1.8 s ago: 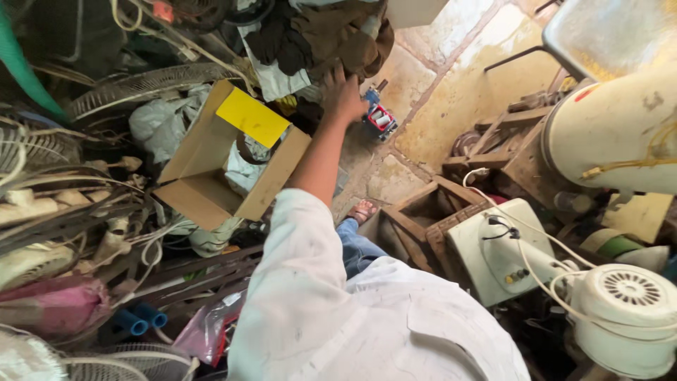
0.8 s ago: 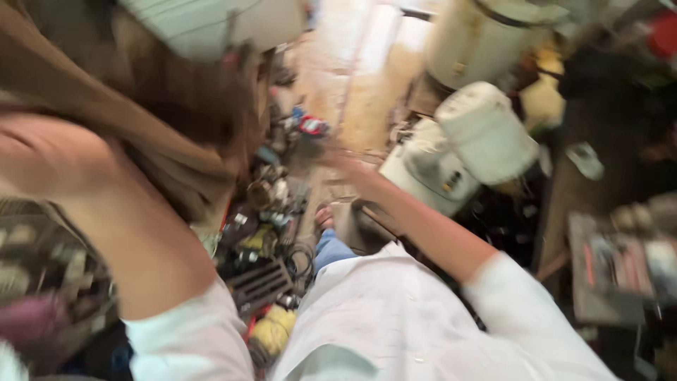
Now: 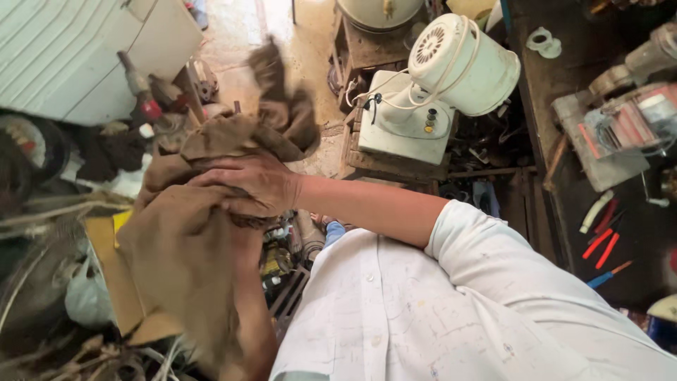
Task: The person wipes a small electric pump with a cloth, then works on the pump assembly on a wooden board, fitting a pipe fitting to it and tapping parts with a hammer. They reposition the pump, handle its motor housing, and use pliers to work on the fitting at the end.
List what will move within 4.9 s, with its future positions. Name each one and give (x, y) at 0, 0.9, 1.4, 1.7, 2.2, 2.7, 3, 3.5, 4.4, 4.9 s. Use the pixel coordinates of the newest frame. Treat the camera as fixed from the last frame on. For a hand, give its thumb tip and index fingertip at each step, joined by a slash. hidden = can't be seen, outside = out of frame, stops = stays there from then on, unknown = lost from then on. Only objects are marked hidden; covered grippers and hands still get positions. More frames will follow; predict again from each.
brown cloth: (212, 196) (425, 199) (401, 40) (409, 97) (421, 180) (342, 191) (356, 162) (459, 74) (300, 71) (275, 119)
white table fan body with motor and base: (439, 90) (439, 90) (473, 87) (479, 81) (482, 89) (499, 87) (484, 101) (484, 101) (446, 101) (443, 101)
left hand: (213, 206)/(185, 189) (337, 156)/(325, 121) (510, 78)/(492, 31) (501, 71)/(468, 30) (487, 73)/(459, 57) (492, 59)/(481, 9) (328, 117)/(316, 96) (323, 160)/(325, 152) (314, 105)/(298, 88) (270, 140)/(263, 116)
right hand: (222, 215)/(194, 189) (439, 202)/(430, 181) (429, 56)/(420, 56) (392, 94)/(385, 84) (397, 164)/(416, 155) (325, 170)/(329, 154) (374, 157)/(367, 154) (467, 64)/(494, 48) (450, 109)/(444, 104) (443, 108)/(438, 103)

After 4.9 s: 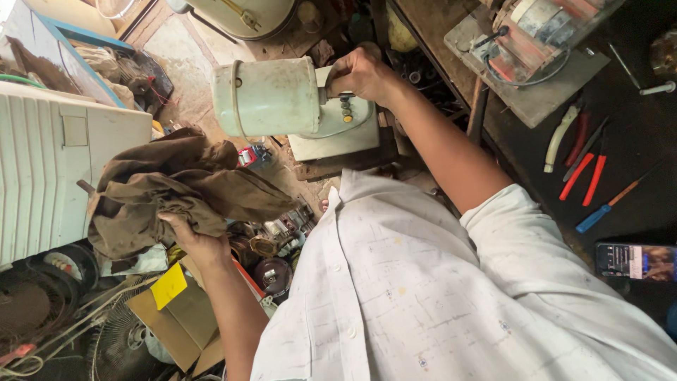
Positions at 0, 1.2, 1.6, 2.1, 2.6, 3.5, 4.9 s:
brown cloth: (169, 193) (177, 183) (152, 112) (253, 32) (256, 29) (257, 18) (236, 258)
white table fan body with motor and base: (294, 108) (297, 105) (303, 103) (308, 109) (308, 108) (306, 103) (260, 125)
left hand: (163, 219)/(166, 190) (168, 213)/(169, 187) (208, 125)/(200, 127) (277, 81)/(212, 25) (278, 70)/(217, 22) (275, 65)/(212, 14) (226, 273)/(219, 269)
right hand: (332, 91)/(327, 87) (352, 98)/(353, 92) (361, 79)/(355, 97) (367, 72)/(368, 96) (368, 61)/(366, 81) (360, 65)/(363, 44) (273, 126)/(201, 32)

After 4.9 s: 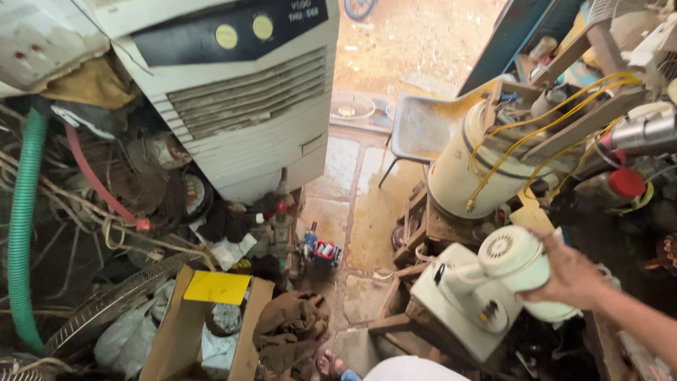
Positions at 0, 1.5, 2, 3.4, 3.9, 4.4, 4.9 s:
brown cloth: (290, 333) outside outside (230, 295) (234, 245) (209, 243) (245, 227)
white table fan body with motor and base: (497, 284) (372, 230) stops
left hand: (270, 340)/(264, 329) outside outside (297, 355)/(275, 299) outside/(251, 305) outside/(207, 368) (271, 338)/(269, 321)
right hand: (514, 294)/(525, 221) (367, 235)/(391, 209) (375, 228)/(396, 203) (228, 269)/(225, 260) (225, 232)/(221, 218) (205, 230)/(205, 188) (374, 304)/(373, 279)

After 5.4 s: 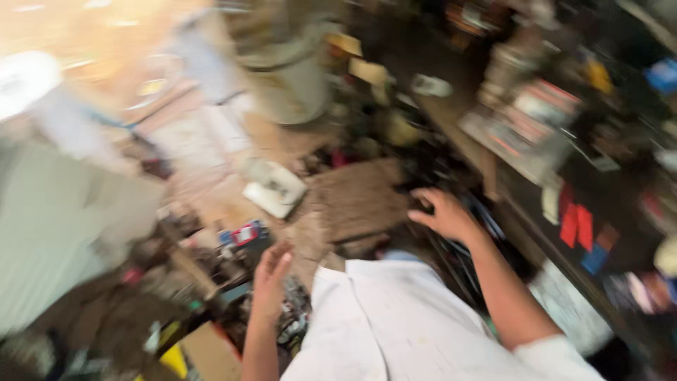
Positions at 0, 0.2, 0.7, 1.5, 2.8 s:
red finned electric pump with pipe and base plate: (524, 116) (524, 116) (520, 121) (502, 118) (332, 209)
white cylindrical capacitor: (532, 104) (532, 104) (532, 104) (503, 143) (349, 217)
left hand: (287, 256)/(287, 243) (337, 219)/(336, 206) (501, 19)/(498, 25) (426, 47)/(436, 63) (262, 217)/(284, 224)
right hand: (413, 215)/(417, 194) (484, 178)/(485, 172) (568, 142)/(555, 157) (551, 145)/(533, 166) (349, 195)/(357, 203)

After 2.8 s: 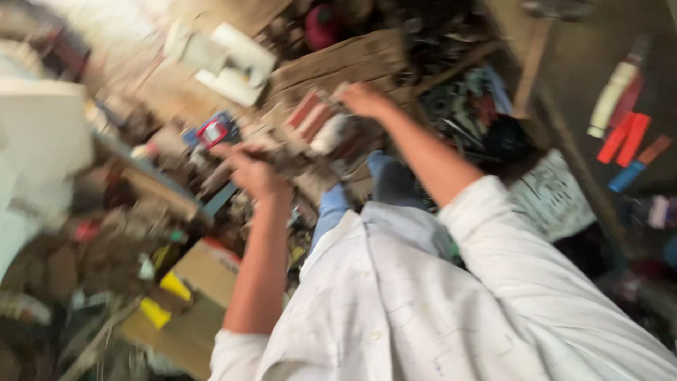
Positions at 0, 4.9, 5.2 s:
red finned electric pump with pipe and base plate: (309, 122) hidden (322, 114)
wooden-handled hammer: (535, 58) (404, 164) (480, 139)
white cylindrical capacitor: (332, 133) hidden (346, 117)
right hand: (331, 92)/(342, 100) (403, 187)/(404, 168) (483, 171)/(455, 170)

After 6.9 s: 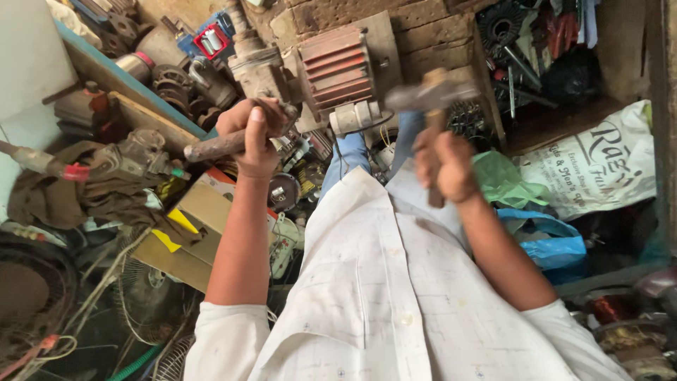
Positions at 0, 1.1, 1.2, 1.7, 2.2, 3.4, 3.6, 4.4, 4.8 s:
red finned electric pump with pipe and base plate: (330, 72) (355, 33) (354, 32) (348, 44) stops
wooden-handled hammer: (435, 122) hidden hidden outside stops
white cylindrical capacitor: (354, 116) (371, 92) (373, 92) (368, 87) (412, 94) hidden hidden (383, 103) (377, 89)
left hand: (255, 110)/(271, 130) (273, 94)/(284, 95) (272, 92)/(285, 83) (333, 114)/(331, 106) (353, 74)/(358, 80) (354, 73)/(358, 63) (354, 74)/(357, 59) (342, 90)/(345, 82) (347, 101)/(344, 90)
right hand: (455, 132)/(430, 143) outside (611, 57)/(635, 43) (388, 108)/(386, 74) (416, 108)/(428, 79) (366, 86)/(361, 95) (366, 84)/(362, 97) (387, 122)/(399, 94) (388, 104)/(395, 76)

